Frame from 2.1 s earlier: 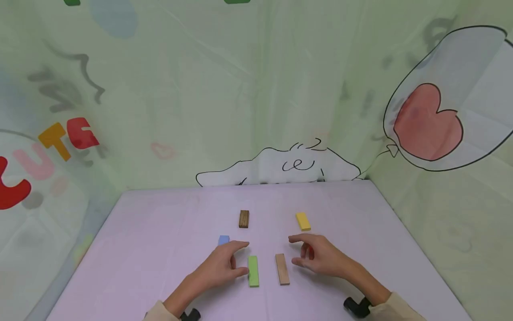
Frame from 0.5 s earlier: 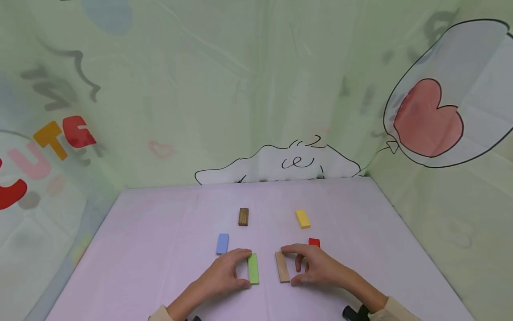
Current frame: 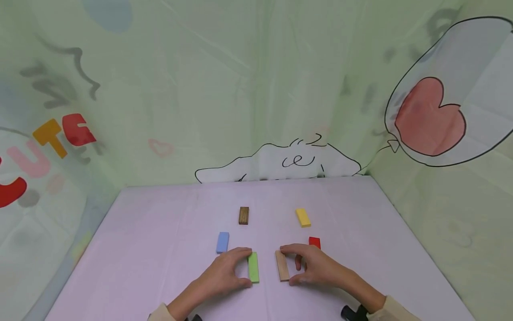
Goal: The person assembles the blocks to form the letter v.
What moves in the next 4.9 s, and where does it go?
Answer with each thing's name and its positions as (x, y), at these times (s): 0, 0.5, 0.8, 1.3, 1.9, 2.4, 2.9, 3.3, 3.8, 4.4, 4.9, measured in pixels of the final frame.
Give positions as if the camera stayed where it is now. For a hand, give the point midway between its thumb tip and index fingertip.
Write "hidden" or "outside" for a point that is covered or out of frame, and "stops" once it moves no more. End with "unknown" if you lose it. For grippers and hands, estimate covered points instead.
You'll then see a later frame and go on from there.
green block: (253, 267) (253, 265) (253, 263) (252, 256) (253, 254) (255, 252) stops
light tan wooden block: (282, 266) (282, 265) (282, 263) (282, 259) (280, 252) (277, 252) (275, 252) stops
left hand: (264, 268) (264, 266) (264, 264) (262, 257) (262, 255) (265, 253) stops
right hand: (294, 265) (294, 264) (294, 262) (294, 259) (294, 254) (290, 253) (288, 253) stops

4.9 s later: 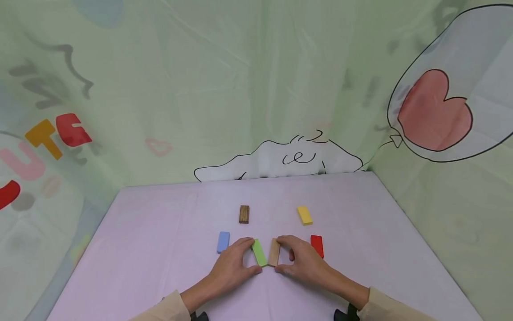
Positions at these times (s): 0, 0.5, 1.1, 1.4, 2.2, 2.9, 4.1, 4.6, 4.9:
left hand: (270, 253) (271, 247) (275, 257) (275, 264) (277, 282) (279, 287) stops
right hand: (287, 254) (287, 252) (292, 245) (298, 238) (321, 217) stops

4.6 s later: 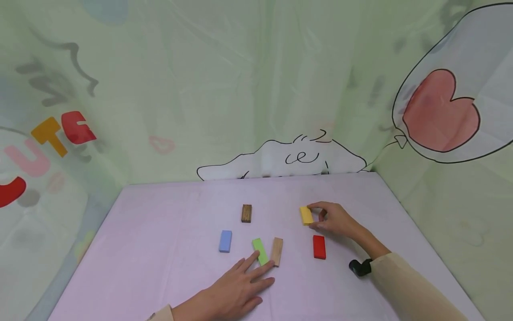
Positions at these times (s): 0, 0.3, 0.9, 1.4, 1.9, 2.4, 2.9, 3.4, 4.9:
yellow block: (306, 215) (307, 215) (306, 215) (306, 215) (302, 217) (300, 218) (295, 222) (291, 223) (282, 225)
right hand: (321, 217) (321, 217) (321, 216) (321, 216) (317, 217) (314, 218) (309, 222) (306, 225) (297, 227)

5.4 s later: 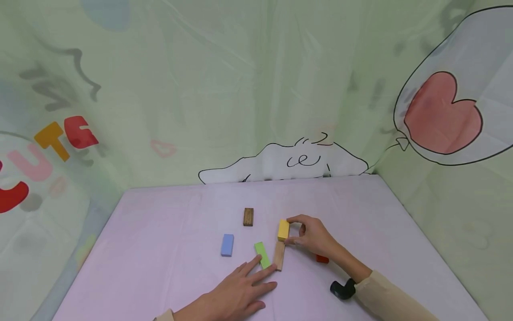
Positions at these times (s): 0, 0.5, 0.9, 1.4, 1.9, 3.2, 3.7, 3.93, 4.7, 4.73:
right hand: (298, 232) (297, 233) (297, 233) (297, 235) (298, 234) (312, 232) (322, 239) (325, 240) (330, 248) (330, 248)

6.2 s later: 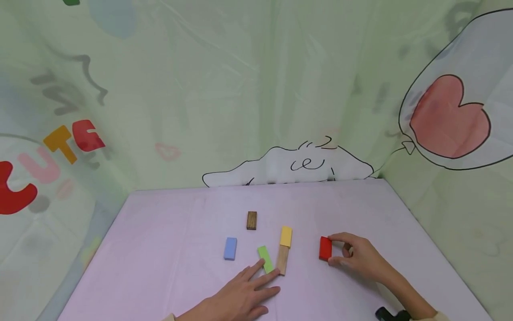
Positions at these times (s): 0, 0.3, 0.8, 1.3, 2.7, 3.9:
red block: (325, 249) (323, 245) (320, 242) (316, 236) (309, 224) (302, 219)
right hand: (339, 251) (338, 247) (334, 243) (330, 238) (323, 226) (317, 221)

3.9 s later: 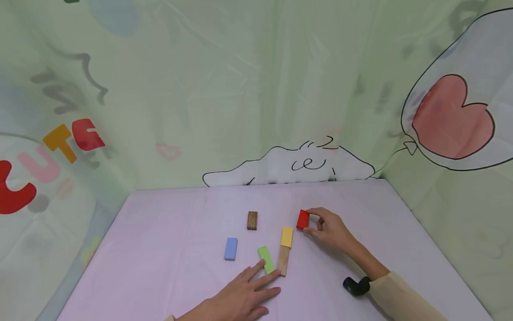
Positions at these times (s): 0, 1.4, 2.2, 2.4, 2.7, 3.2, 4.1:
red block: (303, 219) (293, 217) stops
right hand: (318, 221) (307, 219) stops

